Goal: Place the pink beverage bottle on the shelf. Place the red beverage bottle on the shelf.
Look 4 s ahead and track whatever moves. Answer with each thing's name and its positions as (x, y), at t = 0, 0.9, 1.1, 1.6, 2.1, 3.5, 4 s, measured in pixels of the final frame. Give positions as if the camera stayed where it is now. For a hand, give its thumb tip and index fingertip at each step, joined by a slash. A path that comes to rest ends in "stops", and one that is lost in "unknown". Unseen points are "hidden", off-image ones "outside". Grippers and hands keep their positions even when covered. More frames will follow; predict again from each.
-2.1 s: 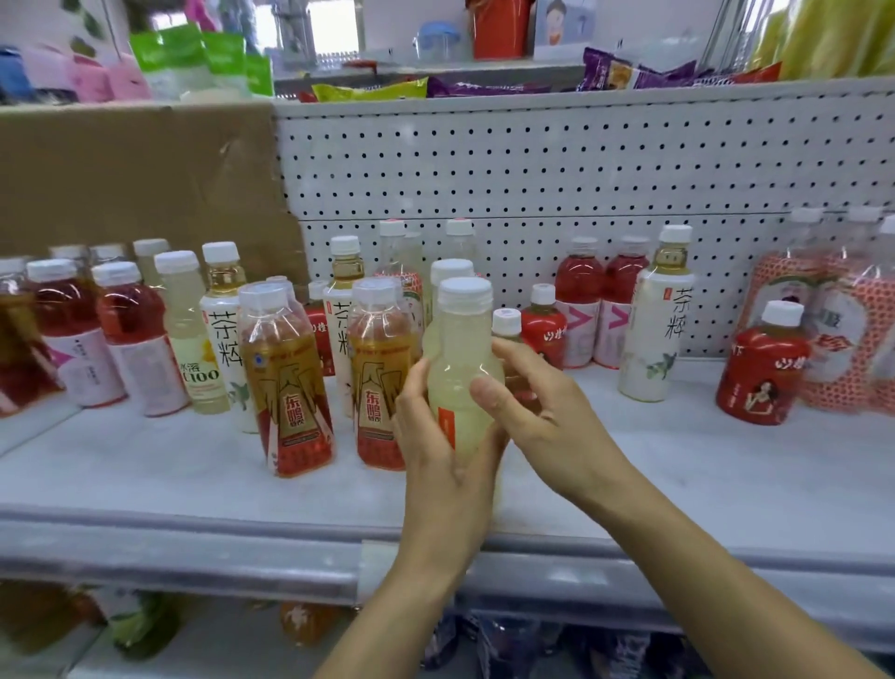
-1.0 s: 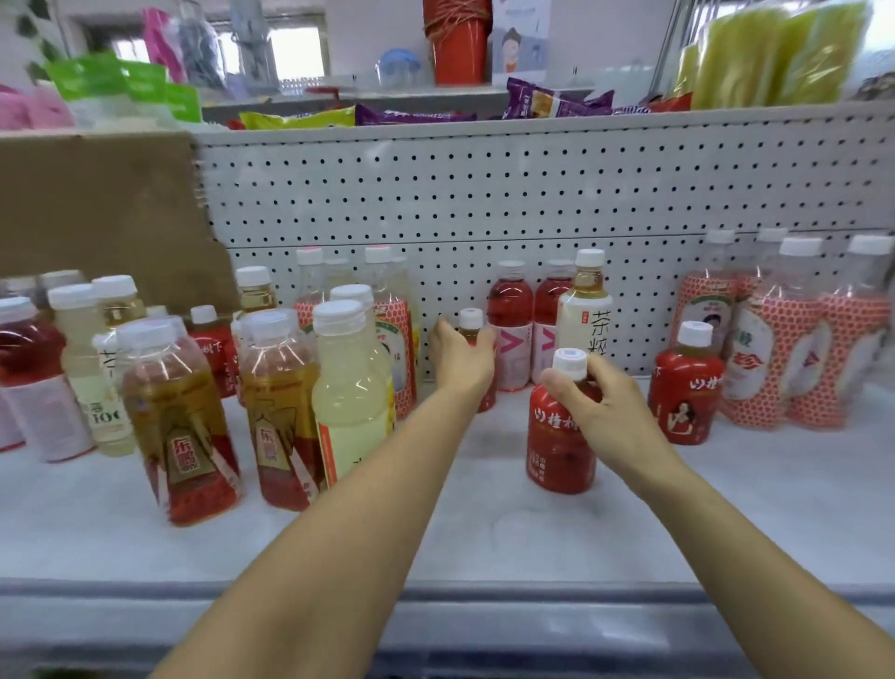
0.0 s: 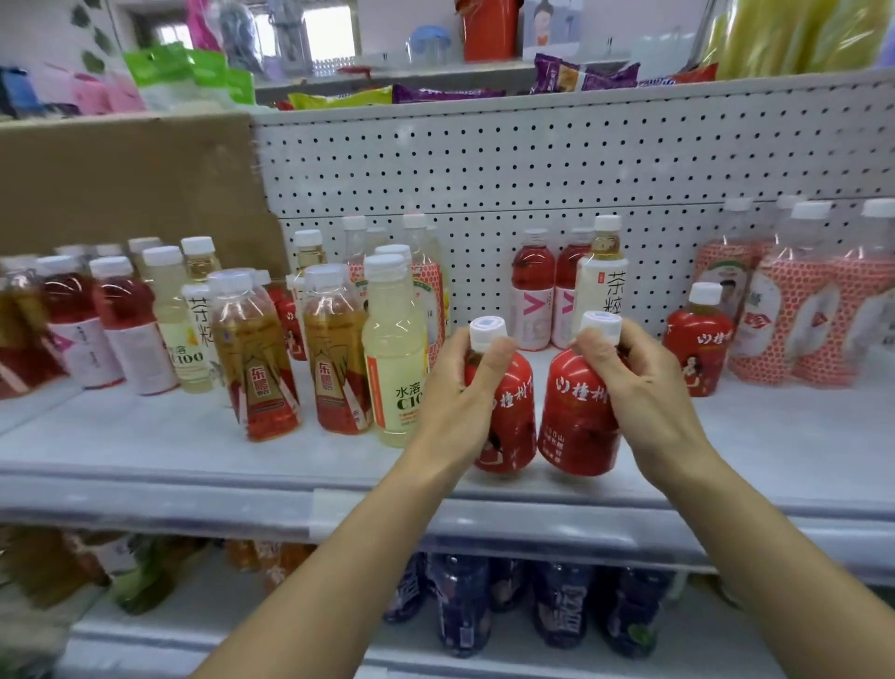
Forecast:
small red bottle: (582, 400) (138, 411) (90, 398) (156, 386) (175, 388) (200, 383) (200, 383)
small red bottle: (499, 400) (96, 397) (113, 387) (131, 375) (159, 369) (153, 373) (153, 373)
pink drink bottle: (78, 323) (78, 323) (78, 323) (78, 323) (78, 323) outside outside
pink drink bottle: (133, 326) (133, 326) (133, 326) (133, 326) (133, 326) (52, 346) (44, 360)
left hand: (513, 332)/(511, 330) (97, 339)/(114, 325) (112, 330)/(137, 321) (157, 416)/(122, 328) (172, 395)/(139, 322) outside/(16, 288) outside/(0, 316)
right hand: (585, 325)/(571, 327) (140, 349)/(156, 355) (84, 342)/(105, 342) (150, 341)/(161, 314) (176, 355)/(167, 317) outside/(49, 270) outside/(43, 314)

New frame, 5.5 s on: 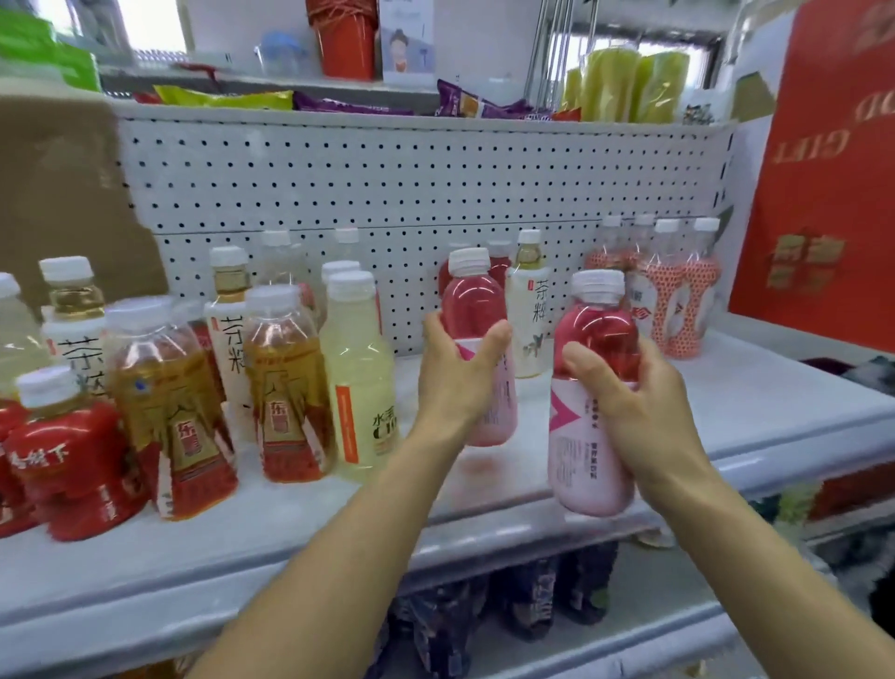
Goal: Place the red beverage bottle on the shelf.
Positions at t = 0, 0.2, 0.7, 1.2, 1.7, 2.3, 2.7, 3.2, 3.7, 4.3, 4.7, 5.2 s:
small red bottle: hidden hidden hidden (658, 298) (658, 298) (630, 347) (617, 396) (377, 467) outside (35, 417) stops
pink drink bottle: (478, 347) (470, 323) (464, 300) (464, 300) (464, 300) (464, 300) (464, 300) (464, 300) hidden hidden hidden hidden
pink drink bottle: (594, 395) (597, 365) (601, 344) (587, 338) (536, 314) (536, 314) (536, 314) (536, 314) hidden hidden hidden hidden
white-label tea bottle: (527, 305) (527, 305) (527, 305) (513, 334) (485, 345) (480, 353) (490, 370) (246, 449) outside outside outside outside
white-label tea bottle: (80, 343) (80, 343) (80, 343) (80, 343) (80, 343) (80, 343) (80, 343) (80, 343) (80, 343) (80, 343) (73, 334) (48, 338)
left hand: (509, 320)/(467, 318) (503, 315)/(454, 297) (555, 259)/(510, 224) (534, 251)/(522, 265) (519, 279)/(468, 259) (539, 364)/(485, 326) (562, 386)/(499, 342) (326, 468)/(239, 417) outside outside outside outside
right hand: (566, 345)/(579, 337) (575, 329)/(596, 314) (577, 331)/(603, 301) (565, 338)/(589, 297) (543, 322)/(567, 269) (577, 351)/(588, 316) (558, 392)/(553, 344) (328, 466)/(346, 384) outside outside (17, 281)/(109, 243) outside/(23, 274)

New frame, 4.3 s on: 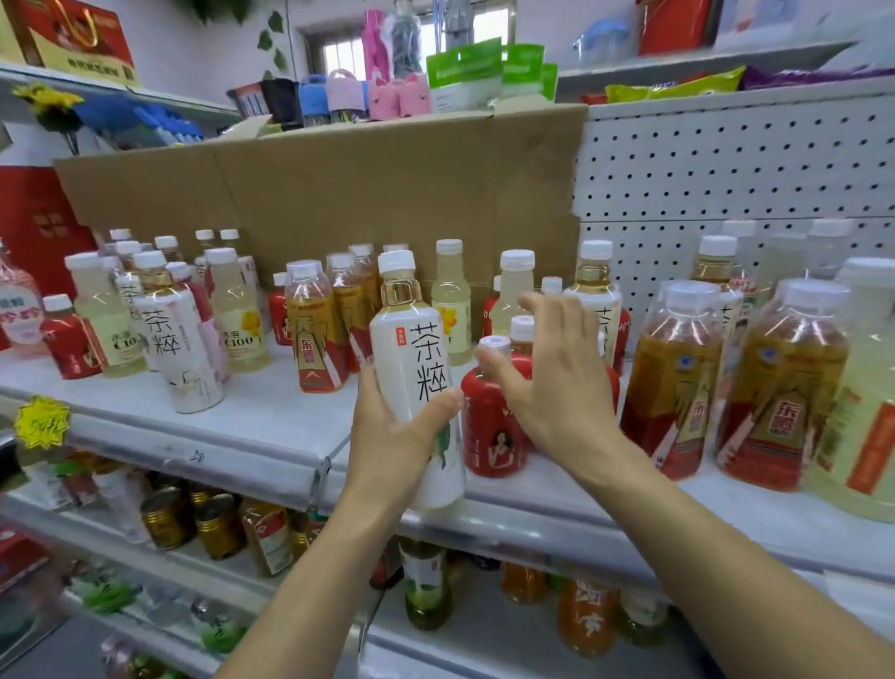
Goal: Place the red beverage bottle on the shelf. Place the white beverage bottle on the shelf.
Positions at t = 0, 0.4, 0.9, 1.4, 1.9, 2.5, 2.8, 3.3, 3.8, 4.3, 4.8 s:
white-label tea bottle: (415, 381) (433, 336) (420, 328) (358, 311) (70, 406) outside outside (77, 323) (72, 319) stops
white-label tea bottle: (593, 319) (582, 304) (577, 305) (477, 190) (156, 372) (3, 368) (49, 313) (110, 321) (123, 321) (131, 312) (131, 312)
left hand: (457, 385)/(410, 351) (475, 340)/(429, 309) (460, 332)/(416, 301) (402, 320)/(363, 284) (87, 414)/(104, 378) outside outside (92, 343)/(77, 298) (72, 352)/(69, 300) (32, 354)/(49, 312) outside
right hand: (482, 346)/(522, 298) (567, 258)/(615, 230) (560, 247)/(567, 253) (454, 92)/(481, 106) (121, 249)/(146, 264) outside (13, 243)/(36, 256) (60, 259)/(99, 260) (52, 304)/(94, 275) (44, 304)/(68, 269) (1, 266)/(12, 242)

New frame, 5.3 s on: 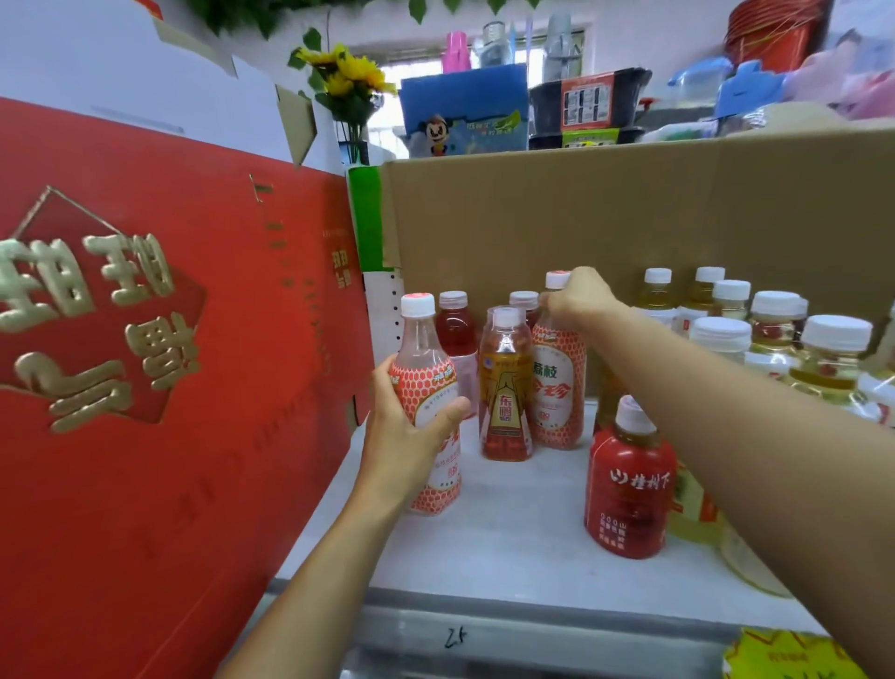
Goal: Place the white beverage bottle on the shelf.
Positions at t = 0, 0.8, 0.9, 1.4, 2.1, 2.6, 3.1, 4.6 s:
pink lychee soda bottle: (425, 406) (460, 421) (499, 468) outside outside outside hidden outside
pink lychee soda bottle: (557, 364) (629, 382) (718, 458) outside hidden hidden hidden hidden
left hand: (469, 400)/(411, 350) (513, 408)/(444, 341) (571, 442)/(480, 369) outside unknown
right hand: (542, 298)/(554, 293) (644, 205)/(638, 221) (730, 248)/(705, 272) outside unknown

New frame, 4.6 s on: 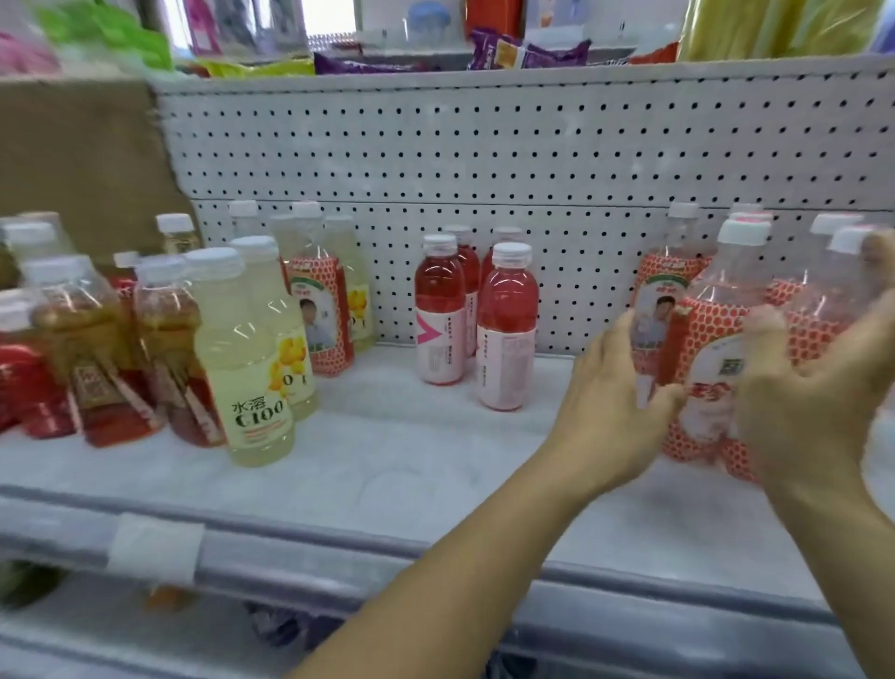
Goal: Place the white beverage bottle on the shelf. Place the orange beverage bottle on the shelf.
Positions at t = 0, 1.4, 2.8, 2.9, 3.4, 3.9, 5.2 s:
pale yellow C100 bottle: (242, 360) (242, 360) (242, 360) (242, 360) (242, 360) (242, 360) (304, 349)
pink lychee soda bottle: (246, 224) (258, 257) (630, 367) (671, 369) (675, 372) (722, 373) hidden
pink lychee soda bottle: (316, 291) (327, 282) (771, 409) (847, 418) outside outside hidden
left hand: (693, 385)/(640, 296) (269, 214)/(266, 212) (677, 258)/(670, 248) (726, 257)/(722, 240) (730, 455)/(674, 367) (792, 468)/(699, 363) (262, 263)/(298, 247)

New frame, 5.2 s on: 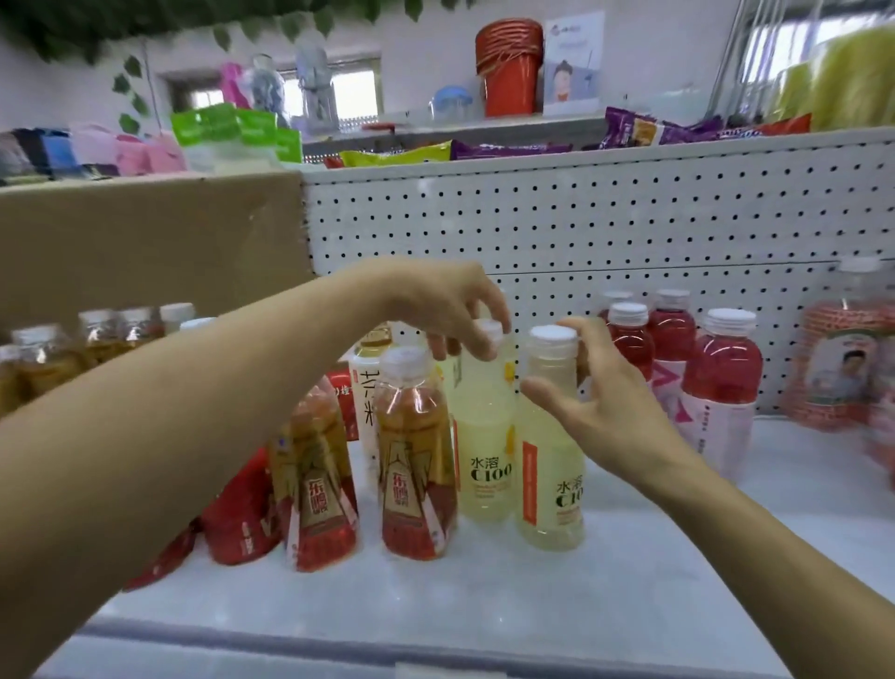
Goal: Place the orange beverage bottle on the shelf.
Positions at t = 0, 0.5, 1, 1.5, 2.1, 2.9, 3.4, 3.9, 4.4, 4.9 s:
pale yellow C100 bottle: (551, 438) (524, 393) (496, 373) (496, 373) (496, 373) (496, 373) hidden hidden hidden hidden
pale yellow C100 bottle: (484, 427) (441, 380) (437, 354) (437, 354) (437, 354) (437, 354) hidden hidden hidden hidden
orange energy drink bottle: (312, 473) (312, 473) (312, 473) (312, 473) (328, 478) outside outside outside outside outside
orange energy drink bottle: (414, 455) (414, 455) (414, 455) (422, 461) (445, 479) outside outside outside outside outside
left hand: (497, 348)/(514, 327) (447, 322)/(455, 301) (405, 299)/(407, 267) (339, 351)/(318, 325) (380, 509)/(323, 456) outside outside outside outside outside
right hand: (522, 379)/(548, 331) (498, 352)/(523, 310) (484, 340)/(511, 293) (383, 447)/(416, 396) (394, 516)/(453, 429) outside/(159, 672) outside outside outside outside

